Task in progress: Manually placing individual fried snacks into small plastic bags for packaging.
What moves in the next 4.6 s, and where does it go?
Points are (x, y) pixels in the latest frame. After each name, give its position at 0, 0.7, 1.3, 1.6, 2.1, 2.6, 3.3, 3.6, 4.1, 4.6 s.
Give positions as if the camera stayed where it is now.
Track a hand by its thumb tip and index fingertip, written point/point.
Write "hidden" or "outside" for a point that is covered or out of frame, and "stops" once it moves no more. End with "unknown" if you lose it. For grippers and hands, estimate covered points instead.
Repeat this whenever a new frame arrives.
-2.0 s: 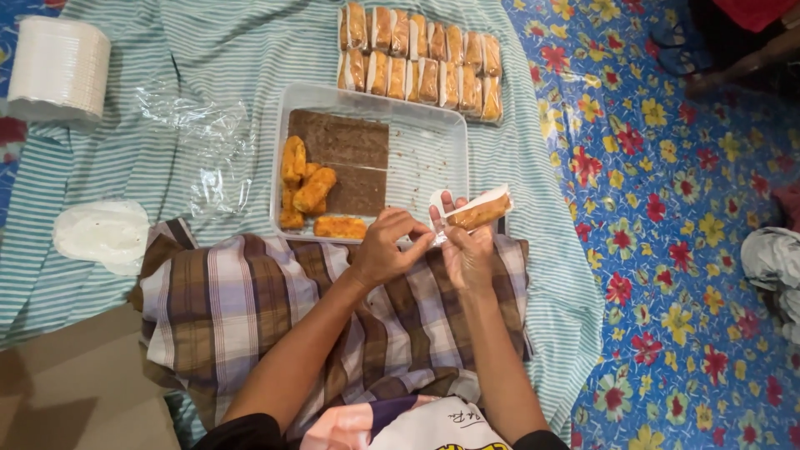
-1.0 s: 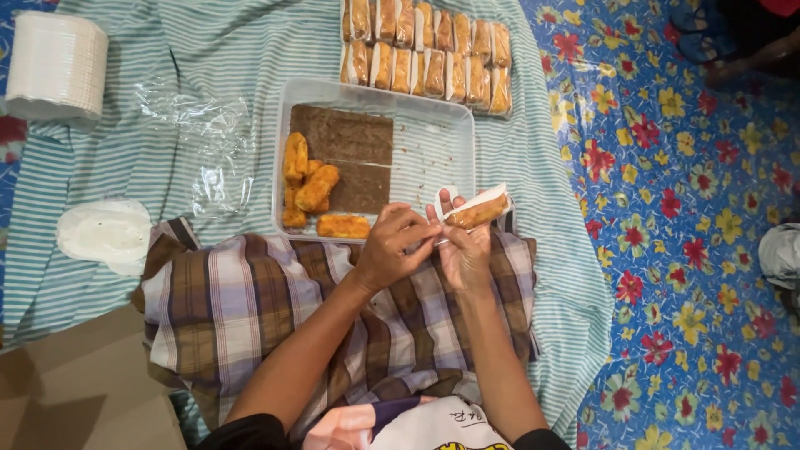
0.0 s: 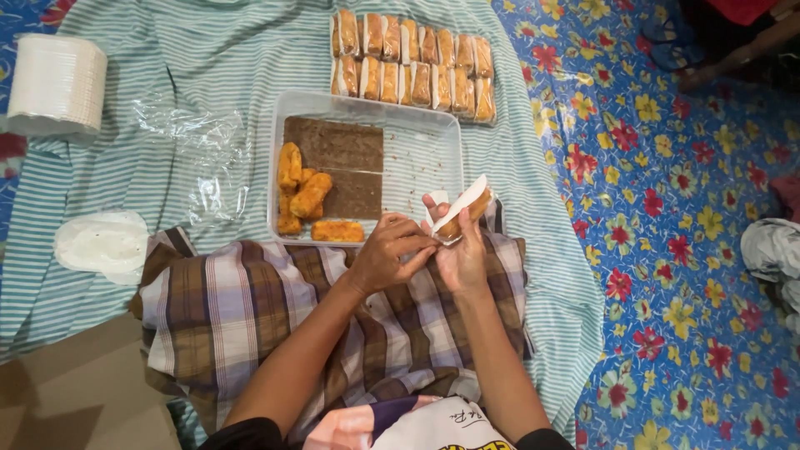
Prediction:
fried snack with white paper liner in clear plastic bag: (462, 210) (449, 218) (434, 220) (431, 228) (423, 227) (429, 240) (414, 265) (413, 267) stops
left hand: (434, 249)/(436, 245) (426, 242)/(438, 239) (425, 236)/(426, 221) (423, 246)/(419, 224) (416, 242)/(409, 223) (420, 255)/(416, 236) (398, 251)/(403, 233) (399, 246)/(403, 238) (399, 242)/(399, 241) (399, 241)/(404, 234)
right hand: (466, 208)/(461, 193) (442, 220)/(434, 206) (432, 231)/(429, 213) (429, 243)/(431, 223) (423, 247)/(431, 217) (423, 262)/(438, 225) (405, 291)/(407, 245) (403, 294)/(403, 247) (406, 296)/(403, 247) (406, 302)/(397, 257)

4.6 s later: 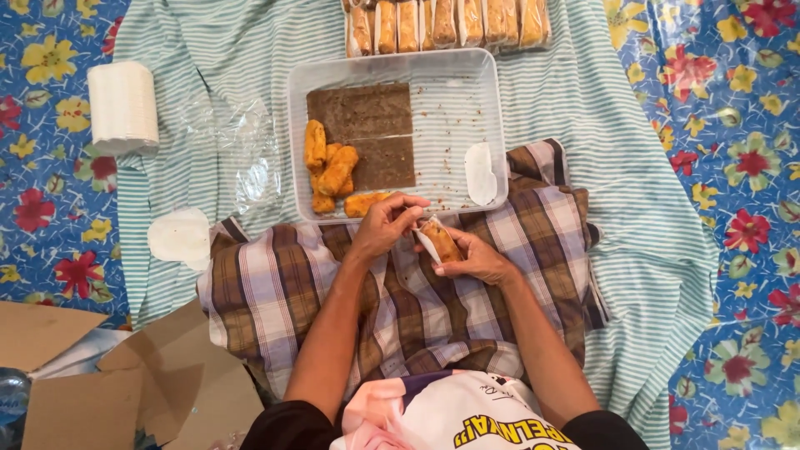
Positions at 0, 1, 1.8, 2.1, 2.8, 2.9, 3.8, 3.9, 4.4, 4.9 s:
left hand: (420, 209)/(426, 201) (430, 221)/(429, 225) (428, 216)/(430, 210) (421, 206)/(424, 199) (423, 205)/(423, 201) (427, 210)/(429, 200) (432, 216)/(432, 209) (431, 214)/(430, 210) (428, 207)/(430, 197) (422, 200)/(425, 196)
right hand: (434, 273)/(424, 225) (431, 280)/(419, 246) (437, 265)/(432, 231) (437, 265)/(431, 227) (436, 265)/(430, 226) (437, 264)/(430, 224) (439, 266)/(432, 226) (439, 266)/(431, 225) (445, 256)/(435, 214) (441, 258)/(438, 207)

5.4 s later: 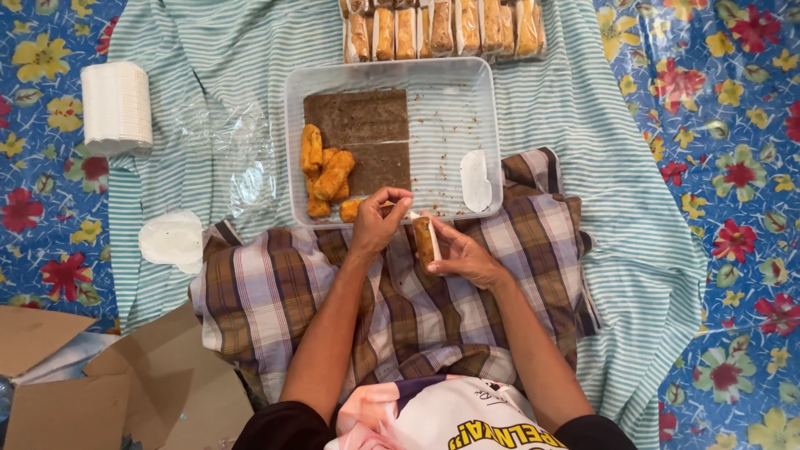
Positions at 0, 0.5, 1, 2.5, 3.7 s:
fried snack with white paper liner in clear plastic bag: (426, 244) (425, 247) (425, 246) (441, 237) (460, 219)
left hand: (411, 200)/(410, 194) (425, 216)/(416, 218) (427, 214)/(416, 214) (421, 209)/(424, 202) (451, 257)/(449, 244)
right hand: (429, 268)/(428, 214) (426, 273)/(423, 215) (426, 271)/(424, 217) (440, 252)/(429, 214) (453, 227)/(459, 190)

